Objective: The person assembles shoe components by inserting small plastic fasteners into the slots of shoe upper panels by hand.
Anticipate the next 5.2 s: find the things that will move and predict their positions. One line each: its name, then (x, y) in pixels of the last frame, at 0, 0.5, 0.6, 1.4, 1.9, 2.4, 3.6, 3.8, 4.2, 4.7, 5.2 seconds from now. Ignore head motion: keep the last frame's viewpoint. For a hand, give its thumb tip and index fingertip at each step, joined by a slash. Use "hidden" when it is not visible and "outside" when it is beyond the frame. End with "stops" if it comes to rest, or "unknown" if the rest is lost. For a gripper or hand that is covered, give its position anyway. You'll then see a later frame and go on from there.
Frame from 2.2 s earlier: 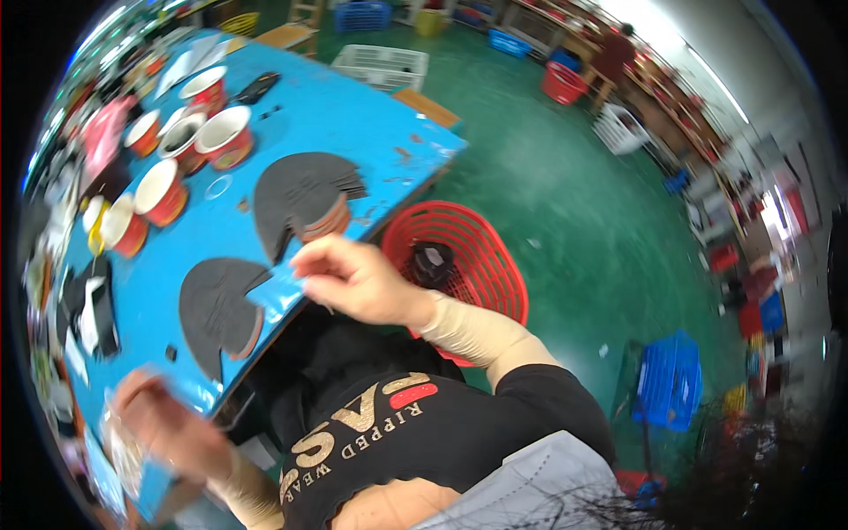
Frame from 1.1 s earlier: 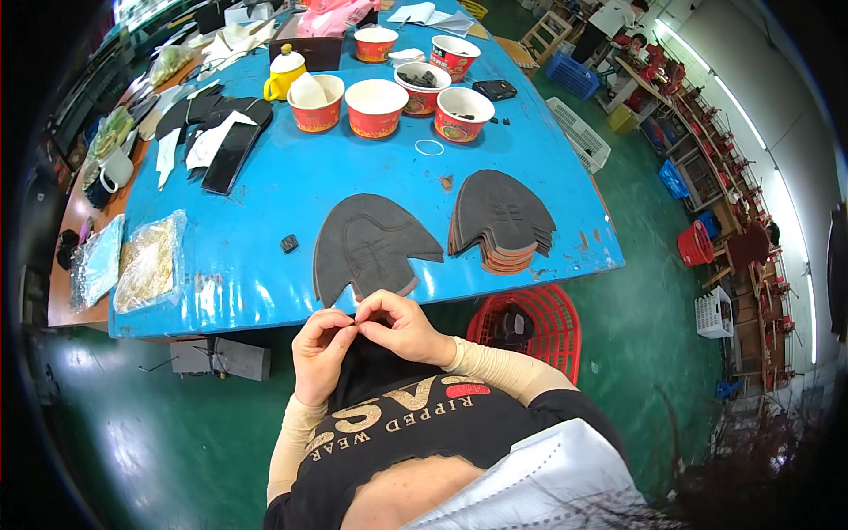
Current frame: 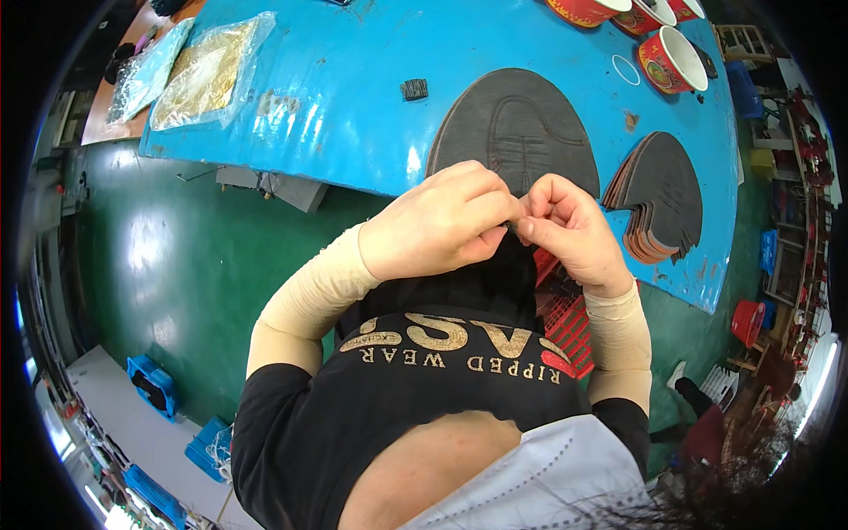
small black fastener strip: (514, 223) (555, 136) (541, 140) (537, 148) hidden hidden hidden hidden hidden hidden hidden
small black fastener strip: hidden hidden hidden hidden hidden hidden hidden (494, 206) (481, 242) (504, 186) (522, 140)
left hand: (491, 229)/(511, 218) (489, 184)/(501, 175) (500, 191)/(513, 181) (511, 179)/(526, 167) (515, 184)/(524, 171) (516, 155)/(524, 149) (487, 208)/(496, 195) (486, 215)/(492, 194) (470, 250)/(475, 235) (466, 208)/(479, 200) (479, 193)/(490, 183)
right hand: (522, 226)/(538, 218) (571, 139)/(577, 135) (558, 144)/(563, 139) (549, 154)/(550, 149) (541, 161)/(540, 151) (548, 157)/(541, 146) (500, 208)/(510, 198) (496, 214)/(511, 209) (496, 244)/(509, 237) (525, 209)/(538, 202) (537, 141)/(547, 134)

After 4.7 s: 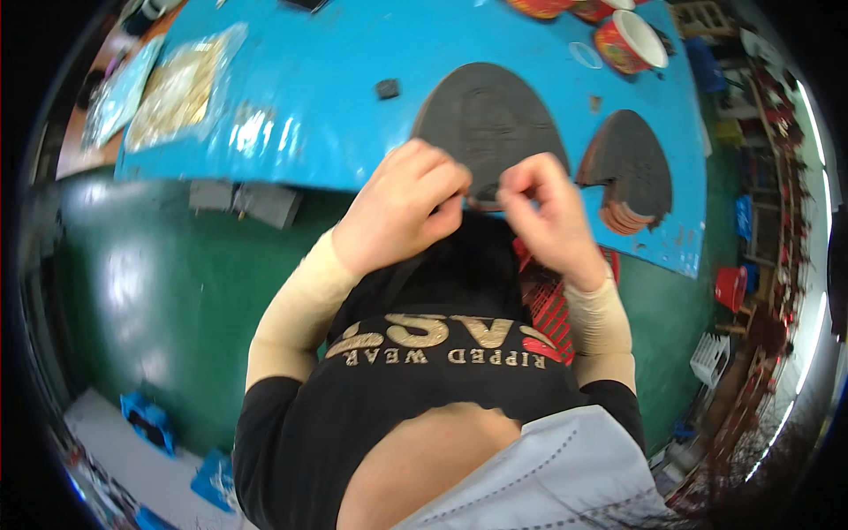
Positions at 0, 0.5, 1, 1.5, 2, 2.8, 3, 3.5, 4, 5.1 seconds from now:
bundle of small black strips: (387, 89) (387, 89) (387, 89) (387, 89) (387, 89) (418, 73) (454, 111) (480, 168) (476, 173) (447, 183)
small black fastener strip: (479, 175) (492, 132) (486, 136) (500, 132) hidden hidden hidden hidden hidden hidden
left hand: (446, 200)/(458, 190) (455, 185)/(466, 173) (463, 172)/(476, 158) (460, 176)/(473, 160) (464, 165)/(478, 145) (339, 119)/(368, 114) (433, 128)/(438, 107) (470, 177)/(471, 153) (473, 188)/(470, 161) (461, 191)/(460, 172)
right hand: (501, 195)/(514, 187) (507, 131)/(516, 123) (499, 136)/(503, 127) (526, 117)/(537, 115) (495, 151)/(490, 147) (429, 62)/(426, 62) (483, 107)/(468, 97) (499, 174)/(508, 165) (491, 182)/(503, 175) (466, 194)/(485, 182)

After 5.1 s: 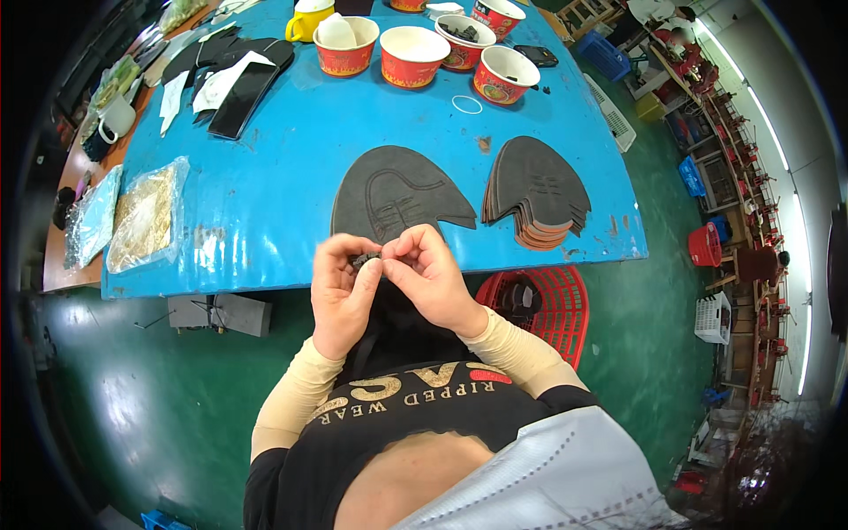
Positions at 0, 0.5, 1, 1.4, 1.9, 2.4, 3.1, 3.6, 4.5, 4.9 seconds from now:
bundle of small black strips: (363, 260) (374, 283) (384, 277) (380, 283) hidden hidden hidden hidden hidden hidden
small black fastener strip: hidden hidden (400, 275) (408, 279) (405, 285) (472, 209) (417, 207) stops
left hand: (378, 263)/(372, 248) (386, 283)/(384, 270) (389, 284)/(388, 274) (395, 283)/(393, 281) (394, 292)/(392, 287) (382, 273)/(378, 265) (392, 264)/(403, 242) (396, 260)/(406, 239) (405, 239)/(411, 209) (397, 241)/(403, 214)
right hand: (385, 264)/(398, 249) (400, 281)/(409, 271) (409, 279)/(425, 264) (411, 286)/(431, 271) (416, 290)/(431, 279) (483, 203)/(494, 197) (429, 202)/(431, 195) (426, 206)/(430, 197) (444, 212)/(435, 208) (446, 206)/(438, 200)

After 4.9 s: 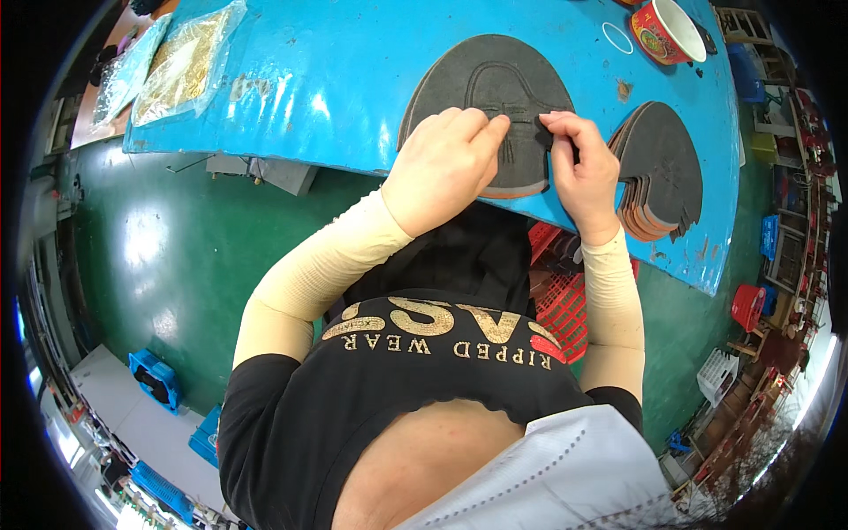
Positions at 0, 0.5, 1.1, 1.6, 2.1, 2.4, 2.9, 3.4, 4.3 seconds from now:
bundle of small black strips: hidden hidden hidden hidden (522, 125) (528, 120) (452, 176) (461, 215) (470, 208)
left hand: (487, 150)/(507, 123) (489, 151)/(512, 125) (498, 137)/(512, 115) (497, 137)/(508, 117) (495, 132)/(510, 112) (509, 134)/(512, 115) (448, 177)/(463, 160) (459, 231)/(466, 207) (475, 224)/(481, 200)
right hand: (558, 134)/(553, 124) (528, 143)/(526, 133) (531, 130)/(530, 108) (526, 133)/(529, 112) (520, 137)/(529, 108) (527, 137)/(537, 105) (461, 200)/(472, 172) (476, 223)/(489, 213) (491, 225)/(515, 217)

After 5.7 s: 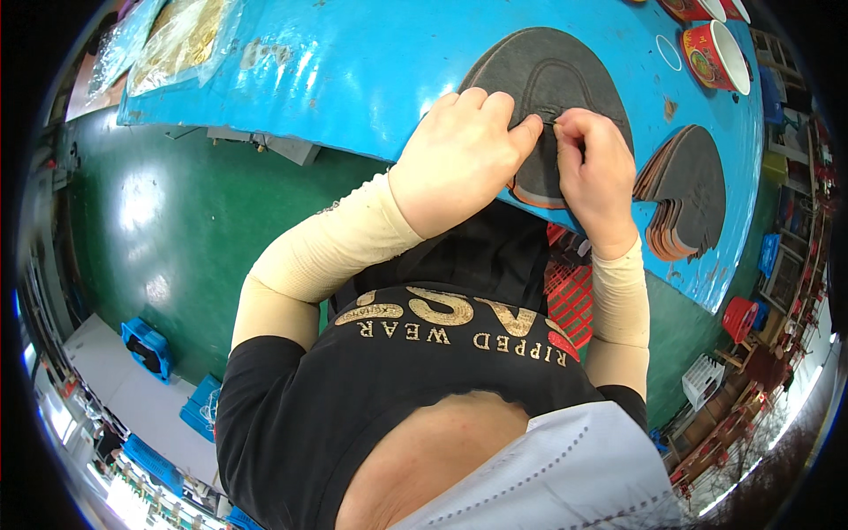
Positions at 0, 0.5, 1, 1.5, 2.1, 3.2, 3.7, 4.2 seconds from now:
bundle of small black strips: hidden hidden hidden hidden hidden (490, 221) (503, 236) (500, 245)
left hand: (496, 158)/(535, 123) (500, 163)/(538, 120) (492, 153)/(532, 118) (495, 158)/(535, 121) (496, 148)/(535, 115) (497, 237)/(509, 222) (501, 255)/(519, 238) (502, 258)/(522, 245)
right hand: (566, 128)/(577, 129) (566, 152)/(571, 148) (563, 150)/(565, 145) (565, 150)/(567, 143) (549, 146)/(548, 136) (515, 235)/(532, 228) (539, 248)/(560, 234) (536, 249)/(562, 237)

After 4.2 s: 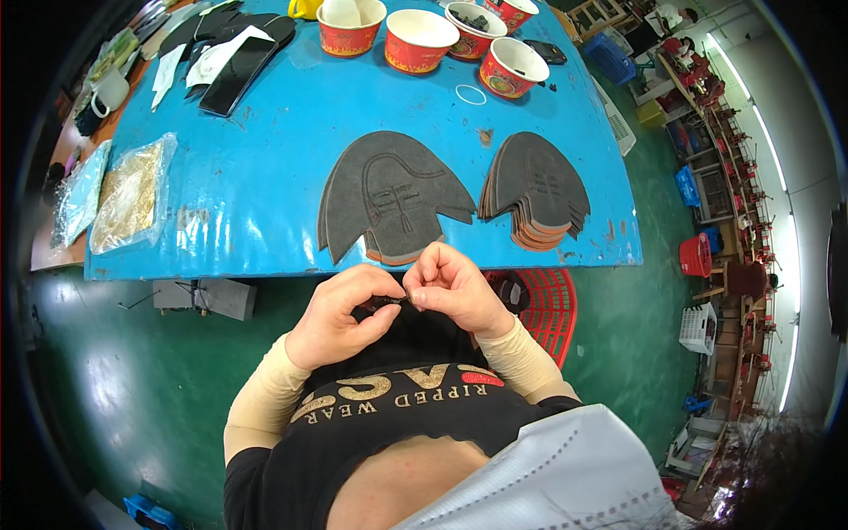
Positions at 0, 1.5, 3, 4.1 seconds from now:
small black fastener strip: (404, 299) (420, 206) hidden hidden
left hand: (393, 312)/(398, 294) (396, 274)/(404, 258) (406, 248)/(409, 229) (378, 278)/(385, 260)
right hand: (414, 294)/(432, 277) (433, 204)/(441, 196) (428, 232)/(424, 220) (387, 274)/(402, 268)

